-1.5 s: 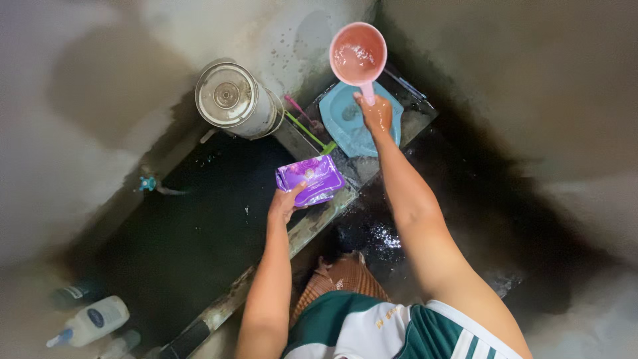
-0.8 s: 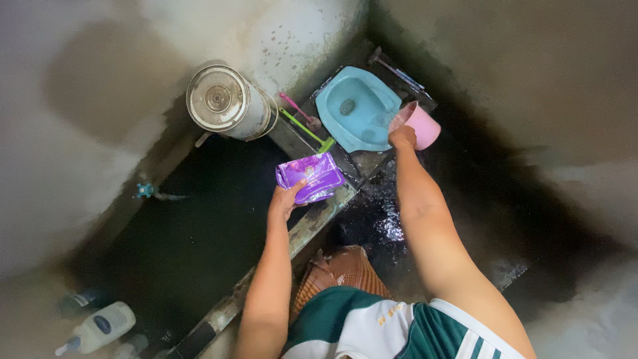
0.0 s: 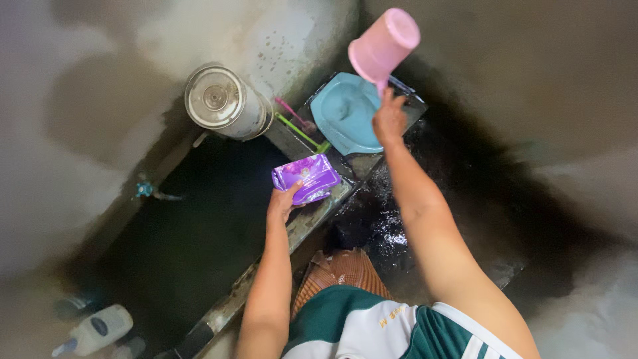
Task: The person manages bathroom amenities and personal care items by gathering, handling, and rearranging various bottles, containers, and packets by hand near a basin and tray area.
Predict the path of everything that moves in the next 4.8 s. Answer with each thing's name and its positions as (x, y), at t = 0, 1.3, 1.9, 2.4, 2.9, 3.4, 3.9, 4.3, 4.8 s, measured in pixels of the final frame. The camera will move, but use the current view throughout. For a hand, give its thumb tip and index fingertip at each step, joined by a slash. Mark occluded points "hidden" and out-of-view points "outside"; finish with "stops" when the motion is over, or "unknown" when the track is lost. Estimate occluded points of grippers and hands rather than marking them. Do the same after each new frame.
pink plastic water dipper: (383, 47) (235, 254) (258, 229) (301, 162) (299, 149) (299, 141) (299, 144) (288, 131) (326, 71)
purple plastic packet: (306, 179) (198, 247) (228, 228) (270, 178) (262, 170) (265, 170) (266, 165) (272, 168) (303, 156)
left hand: (301, 182)/(299, 180) (204, 260)/(206, 259) (230, 240)/(229, 240) (267, 183)/(261, 188) (259, 177)/(251, 178) (262, 179)/(259, 178) (263, 174)/(261, 173) (269, 175)/(267, 175) (298, 164)/(293, 158)
right hand: (385, 111)/(387, 92) (239, 281)/(238, 274) (263, 254)/(262, 245) (306, 185)/(305, 186) (307, 179)/(311, 174) (310, 165)/(310, 165) (303, 160)/(310, 161) (302, 158)/(312, 155) (334, 109)/(341, 111)

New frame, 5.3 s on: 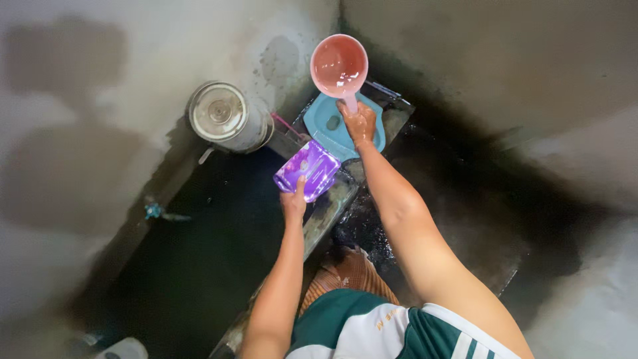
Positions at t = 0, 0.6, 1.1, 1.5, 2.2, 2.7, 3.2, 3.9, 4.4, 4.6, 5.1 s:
pink plastic water dipper: (339, 67) (388, 106) (412, 104) (414, 83) (402, 49) (340, 82) (319, 88) (307, 89) (303, 107) (302, 114) (276, 160)
purple plastic packet: (307, 171) (315, 151) (316, 159) (319, 165) (323, 155) (317, 153) (314, 152) (300, 157) (287, 172) (279, 182) (262, 208)
left hand: (302, 178)/(298, 173) (312, 157)/(309, 161) (313, 163)/(309, 165) (315, 169)/(311, 173) (318, 160)/(319, 163) (312, 158)/(312, 161) (314, 157)/(306, 150) (299, 162)/(291, 156) (287, 178)/(280, 172) (279, 189)/(277, 186) (262, 215)/(261, 211)
right hand: (339, 104)/(351, 112) (379, 126)/(382, 127) (394, 127)/(404, 123) (396, 121)/(405, 111) (401, 102)/(407, 90) (345, 114)/(351, 106) (328, 122)/(332, 111) (323, 117)/(326, 115) (322, 126)/(322, 134) (319, 135)/(320, 147) (295, 179)/(298, 179)

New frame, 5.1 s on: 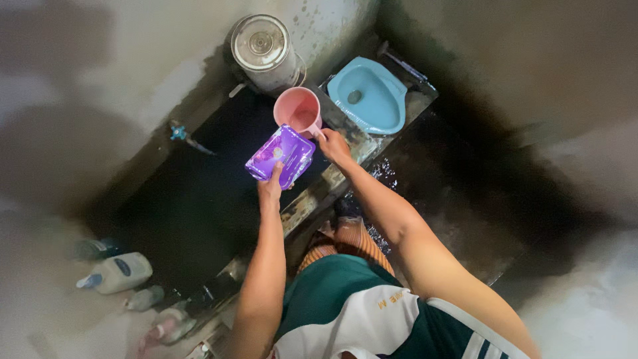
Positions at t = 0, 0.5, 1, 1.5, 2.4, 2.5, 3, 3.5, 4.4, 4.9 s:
pink plastic water dipper: (298, 111) (296, 128) (289, 132) (338, 89) (444, 114) (444, 110) (440, 93) (459, 76) (348, 88) (338, 101)
purple plastic packet: (280, 157) (270, 172) (271, 170) (317, 146) (366, 137) (368, 136) (369, 135) (364, 135) (333, 152) (314, 166)
left hand: (280, 163)/(278, 161) (269, 179)/(265, 174) (271, 176)/(269, 171) (315, 153)/(310, 149) (364, 140)/(362, 144) (365, 139)/(364, 143) (366, 138)/(364, 141) (361, 138)/(359, 141) (331, 155)/(333, 160) (310, 171)/(312, 173)
right hand: (316, 133)/(318, 134) (308, 154)/(309, 154) (299, 153)/(304, 155) (352, 127)/(356, 131) (432, 126)/(442, 125) (432, 123)/(441, 125) (430, 113)/(440, 112) (438, 116)/(449, 105) (369, 112)/(372, 115) (359, 124)/(363, 130)

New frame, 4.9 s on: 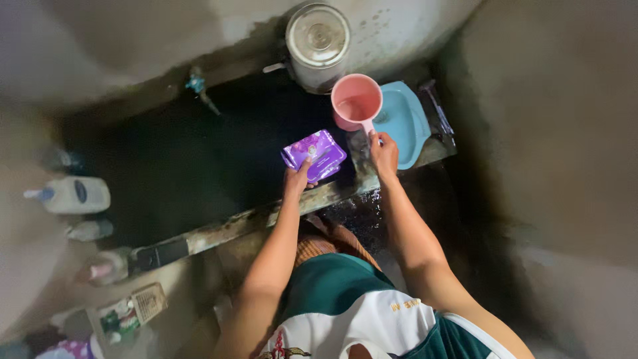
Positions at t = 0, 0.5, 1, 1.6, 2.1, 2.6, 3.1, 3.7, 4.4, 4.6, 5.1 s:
pink plastic water dipper: (356, 102) (344, 111) (322, 97) stops
purple plastic packet: (314, 156) (256, 202) (189, 246) (129, 280) (90, 288) (72, 304) outside (95, 350) outside outside outside
clear pump bottle with green label: (90, 230) (90, 230) (90, 230) (90, 230) (82, 221) outside outside outside outside outside outside
left hand: (309, 159)/(309, 162) (251, 201)/(246, 197) (186, 256)/(184, 249) (132, 291)/(135, 288) (95, 297)/(53, 327) (75, 318)/(66, 310) outside outside outside outside outside
right hand: (373, 131)/(373, 138) (358, 136)/(371, 134) (197, 210)/(200, 204) (64, 228)/(69, 225) (71, 219)/(62, 216) outside outside outside outside outside outside

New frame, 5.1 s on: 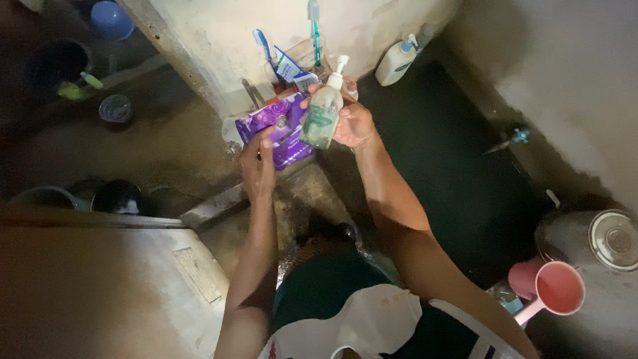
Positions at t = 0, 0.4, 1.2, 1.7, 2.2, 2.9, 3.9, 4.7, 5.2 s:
purple plastic packet: (278, 131) (278, 131) (310, 145) (312, 151) (272, 162) (224, 186) (201, 197) (228, 200) (223, 211)
clear pump bottle with green label: (323, 112) (317, 115) (294, 125) (303, 122) (276, 110) (201, 120) (155, 139) (173, 154) (202, 182)
left hand: (265, 139)/(271, 130) (269, 138)/(273, 128) (286, 142)/(291, 135) (285, 138)/(295, 145) (233, 143)/(255, 152) (180, 178)/(204, 182) (187, 199)/(187, 200) (215, 198)/(215, 199) (205, 209)/(204, 210)
right hand: (345, 112)/(311, 88) (327, 118)/(313, 96) (303, 115)/(297, 101) (294, 109)/(301, 94) (274, 82)/(269, 81) (195, 113)/(192, 85) (160, 150)/(147, 115) (174, 164)/(156, 129) (203, 184)/(186, 160)

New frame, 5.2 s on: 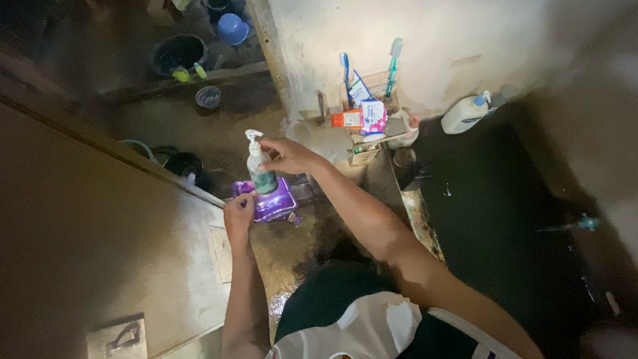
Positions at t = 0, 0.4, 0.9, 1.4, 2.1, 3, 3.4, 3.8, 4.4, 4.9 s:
purple plastic packet: (267, 200) (279, 195) (309, 188) (339, 184) (351, 179) (323, 178) (291, 175) (295, 161) (296, 181) (310, 163)
clear pump bottle with green label: (260, 169) (261, 186) (284, 183) (317, 182) (332, 178) (299, 176) (266, 175) (263, 168) (279, 184) (301, 198)
small pink pump bottle: (413, 123) (413, 123) (413, 123) (424, 131) (436, 119) (402, 116) (321, 142) (288, 164) (296, 175) (309, 182)
left hand: (253, 193)/(252, 195) (275, 201)/(265, 195) (300, 195)/(289, 188) (333, 193)/(320, 184) (347, 188)/(333, 183) (314, 188)/(304, 180) (281, 187)/(272, 181) (278, 185)/(273, 170) (287, 186)/(281, 171) (295, 168)/(294, 167)
right hand: (261, 170)/(254, 146) (264, 187)/(256, 168) (328, 152)/(324, 142) (435, 129)/(441, 121) (441, 123)/(440, 116) (408, 124)/(406, 108) (324, 155)/(323, 138) (287, 176)/(292, 155) (297, 185)/(297, 166) (310, 191)/(310, 171)

